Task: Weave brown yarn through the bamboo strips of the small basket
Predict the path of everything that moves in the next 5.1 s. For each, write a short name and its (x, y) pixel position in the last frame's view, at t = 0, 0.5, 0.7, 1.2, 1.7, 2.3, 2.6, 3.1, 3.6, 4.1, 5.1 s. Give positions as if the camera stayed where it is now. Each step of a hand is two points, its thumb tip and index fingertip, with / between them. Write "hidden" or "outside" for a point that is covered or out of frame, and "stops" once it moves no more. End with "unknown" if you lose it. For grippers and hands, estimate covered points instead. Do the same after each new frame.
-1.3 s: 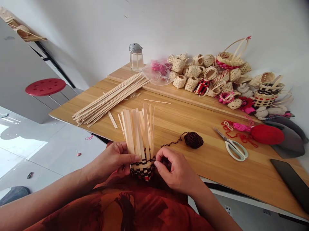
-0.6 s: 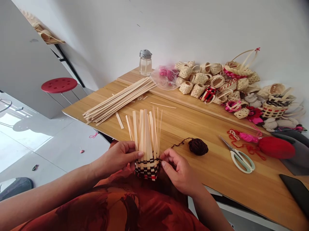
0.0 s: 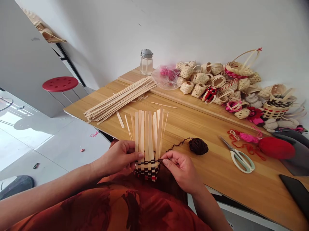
small unfinished bamboo basket: (148, 153) (149, 151) (150, 152) (155, 154) (151, 155) (149, 153) (147, 152) (147, 151) (148, 153) (147, 150) (147, 153)
brown yarn strand: (161, 160) (162, 158) (164, 156) (168, 154) (165, 154) (163, 154) (152, 175) (153, 171) (155, 165) (151, 163) (159, 161)
left hand: (146, 155)/(143, 160) (145, 144)/(145, 152) (146, 144)/(151, 144) (149, 147)/(149, 136) (144, 147)/(151, 135) (149, 156)/(145, 154) (150, 152)/(148, 148) (149, 154)/(145, 145) (150, 159)/(147, 154) (146, 156)/(143, 149) (151, 156)/(145, 144)
right hand: (163, 160)/(161, 163) (163, 158)/(161, 156) (165, 157)/(162, 150) (166, 155)/(165, 152) (159, 153)/(163, 152) (160, 154)/(165, 147) (155, 177)/(154, 177) (158, 177)/(153, 175) (162, 173)/(156, 168) (157, 170)/(147, 163) (164, 165)/(160, 164)

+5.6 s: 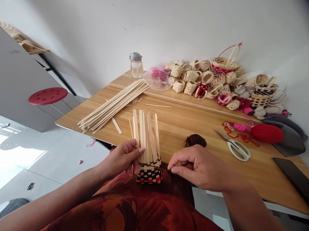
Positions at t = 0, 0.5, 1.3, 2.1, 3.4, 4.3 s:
small unfinished bamboo basket: (148, 155) (149, 155) (154, 155) (155, 163) (150, 156) (155, 160)
brown yarn strand: (164, 169) (166, 169) (160, 137) (156, 135) (173, 147) (160, 128)
left hand: (148, 146)/(144, 153) (153, 156)/(149, 156) (156, 156)/(150, 157) (157, 159)/(155, 163) (153, 151)/(147, 157) (161, 156)/(159, 161)
right hand: (173, 170)/(169, 175) (173, 172)/(170, 174) (167, 125)/(167, 128) (159, 120)/(163, 119) (182, 143)/(188, 145) (164, 114)/(160, 116)

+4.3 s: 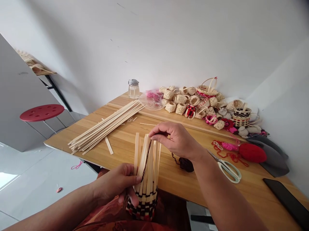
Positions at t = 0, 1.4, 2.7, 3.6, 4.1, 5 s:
small unfinished bamboo basket: (144, 185) (142, 179) (142, 182) (138, 181) (140, 180) (135, 180)
brown yarn strand: (149, 150) (165, 192) (148, 191) (148, 183) (153, 179) (150, 189)
left hand: (150, 180)/(148, 186) (142, 175)/(133, 183) (140, 189)/(139, 174) (139, 182)/(134, 179) (141, 180)/(135, 179) (137, 180)/(136, 182)
right hand: (153, 137)/(149, 139) (175, 199)/(167, 199) (149, 194)/(142, 187) (148, 180)/(146, 180) (155, 175)/(154, 175) (154, 185)/(151, 189)

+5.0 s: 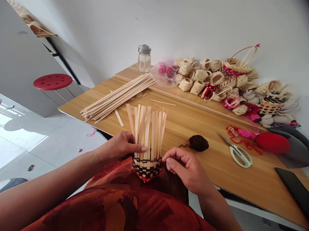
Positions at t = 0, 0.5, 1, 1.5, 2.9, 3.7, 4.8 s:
brown yarn strand: (162, 161) (160, 163) (162, 161) (155, 166) (157, 156) (150, 153) (151, 151)
left hand: (150, 151)/(148, 153) (151, 154)/(146, 155) (153, 153)/(151, 152) (149, 159)/(149, 154) (148, 149)/(147, 149) (145, 145)/(147, 147) (140, 142)/(135, 120)
right hand: (166, 158)/(163, 161) (164, 162)/(161, 167) (165, 164)/(161, 160) (157, 167)/(156, 170) (158, 153)/(160, 159) (152, 150)/(146, 152) (148, 145)/(152, 148)

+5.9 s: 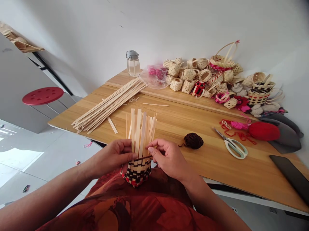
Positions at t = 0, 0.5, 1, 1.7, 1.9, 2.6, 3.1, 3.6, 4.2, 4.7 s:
small unfinished bamboo basket: (139, 156) (138, 158) (140, 160) (140, 157) (140, 158) (144, 159) (144, 160) (142, 159) stops
brown yarn strand: (147, 157) (159, 147) (147, 126) (163, 136) (163, 144) (156, 130) (155, 127) (162, 134) (166, 178) (165, 181)
left hand: (144, 160)/(144, 153) (145, 158)/(143, 158) (146, 159)/(146, 157) (142, 147)/(139, 156) (138, 141)/(137, 158) (152, 159)/(149, 157) (151, 158)/(145, 159) (148, 156)/(145, 157) (145, 148)/(137, 162) (144, 150)/(137, 162)
right hand: (149, 148)/(146, 149) (170, 140)/(169, 143) (149, 109)/(150, 108) (174, 125)/(167, 126) (174, 138)/(172, 139) (162, 117)/(161, 119) (160, 111)/(157, 115) (174, 123)/(166, 122) (180, 175)/(170, 185) (182, 179)/(173, 190)

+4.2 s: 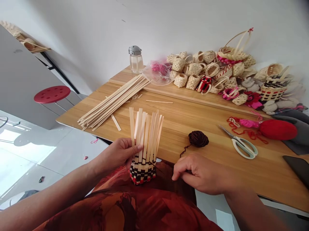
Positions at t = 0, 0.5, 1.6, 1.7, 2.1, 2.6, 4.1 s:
brown yarn strand: (169, 176) (167, 179) (155, 158) (155, 159) (152, 154) (154, 153) (161, 133)
left hand: (147, 146)/(140, 159) (147, 148)/(140, 160) (141, 152)/(139, 158) (140, 153)/(138, 160) (140, 158)/(142, 159) (145, 161)/(145, 158) (150, 156)/(145, 160)
right hand: (184, 174)/(172, 184) (185, 178)/(175, 188) (159, 160)/(146, 158) (159, 159)/(144, 158) (151, 154)/(145, 150) (150, 158)/(148, 154) (165, 117)/(169, 121)

